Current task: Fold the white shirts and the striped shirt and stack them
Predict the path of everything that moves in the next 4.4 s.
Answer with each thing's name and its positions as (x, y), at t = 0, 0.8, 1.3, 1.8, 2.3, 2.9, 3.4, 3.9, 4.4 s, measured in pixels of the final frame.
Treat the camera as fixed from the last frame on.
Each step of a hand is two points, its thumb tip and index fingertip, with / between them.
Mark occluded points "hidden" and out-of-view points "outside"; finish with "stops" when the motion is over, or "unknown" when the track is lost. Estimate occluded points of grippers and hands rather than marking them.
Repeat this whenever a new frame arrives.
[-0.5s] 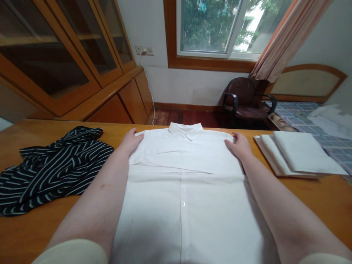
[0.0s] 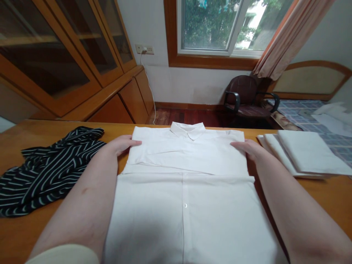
white collared shirt: (186, 192) (187, 182) (188, 188) (186, 210) (186, 209) (186, 210) (189, 201) (192, 190) (192, 190)
left hand: (143, 144)/(144, 140) (142, 124)/(139, 122) (129, 154)/(127, 147) (119, 176)/(122, 164) (133, 160)/(133, 161) (139, 155)/(138, 156) (146, 144)/(141, 140) (146, 135)/(145, 138) (145, 139)/(142, 139)
right hand: (230, 143)/(232, 143) (234, 120)/(237, 118) (254, 149)/(258, 143) (262, 184)/(260, 177) (245, 167)/(249, 171) (241, 165)/(248, 172) (235, 148)/(242, 151) (234, 138)/(236, 141) (236, 138)/(238, 141)

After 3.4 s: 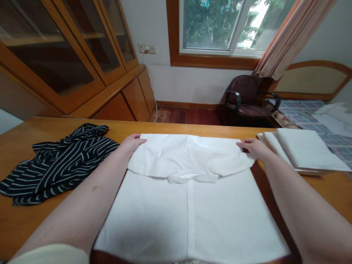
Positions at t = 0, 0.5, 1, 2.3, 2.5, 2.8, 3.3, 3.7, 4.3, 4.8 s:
white collared shirt: (190, 194) (193, 184) (193, 185) (194, 179) (193, 171) stops
left hand: (149, 140)/(145, 137) (150, 132)/(148, 135) (149, 135)/(145, 135) (169, 139)/(166, 129) (169, 135)/(166, 126) (187, 158)/(187, 145) (185, 157)/(185, 157) (189, 164)/(192, 153) (197, 170)/(200, 155) (143, 142)/(139, 139)
right hand: (235, 145)/(242, 148) (234, 135)/(237, 139) (237, 136)/(238, 138) (210, 142)/(213, 131) (209, 137)/(212, 128) (237, 138)/(240, 135) (246, 144)/(246, 148) (244, 146)/(246, 150) (215, 154)/(212, 154) (203, 161)/(202, 162)

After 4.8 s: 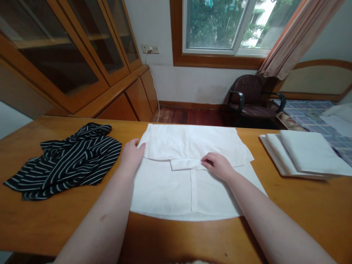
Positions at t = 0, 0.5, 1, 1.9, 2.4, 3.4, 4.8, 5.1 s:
right hand: (203, 163)/(202, 163) (206, 165)/(199, 163) (209, 166)/(201, 165) (216, 149)/(215, 144) (216, 145)/(226, 136) (198, 132)/(202, 122) (231, 132)/(235, 128) (230, 134)/(232, 133)

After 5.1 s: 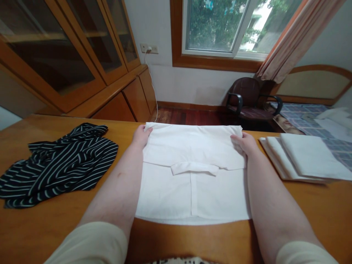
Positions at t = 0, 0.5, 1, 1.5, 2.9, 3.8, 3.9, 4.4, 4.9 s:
white collared shirt: (194, 174) (192, 162) (193, 170) (195, 180) (193, 159) (186, 160) (187, 160) (188, 163) (189, 173)
left hand: (152, 128)/(149, 128) (148, 120)/(144, 119) (132, 146)/(131, 139) (134, 186)/(145, 174) (152, 140)/(157, 135) (219, 136)/(221, 136) (220, 136)/(223, 136) (232, 152)/(232, 153) (217, 213)/(224, 200)
right hand: (231, 137)/(232, 135) (234, 129)/(236, 129) unknown

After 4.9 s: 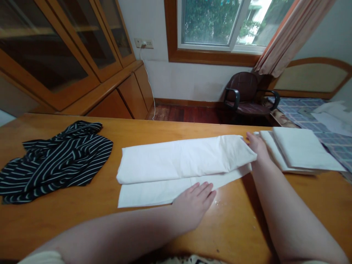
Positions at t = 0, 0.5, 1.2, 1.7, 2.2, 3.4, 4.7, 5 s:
white collared shirt: (184, 168) (182, 165) (186, 163) (186, 147) stops
left hand: (208, 205)/(215, 192) (195, 197)/(202, 182) (184, 182)/(192, 174) (185, 180)/(184, 162) (173, 163)/(181, 150) (127, 151)/(128, 154) (133, 154)/(131, 141) (132, 154)/(131, 141)

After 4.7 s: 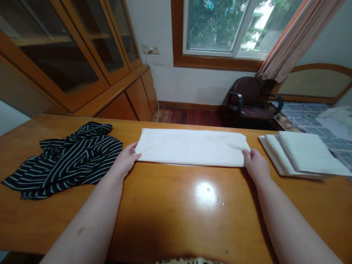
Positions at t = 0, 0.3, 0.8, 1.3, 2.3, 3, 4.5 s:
right hand: (244, 151)/(245, 157) (245, 151)/(247, 157) (250, 150)/(249, 155) (250, 148)/(249, 150) (245, 153)/(247, 157) (246, 151)/(246, 152) (189, 157)/(194, 141)

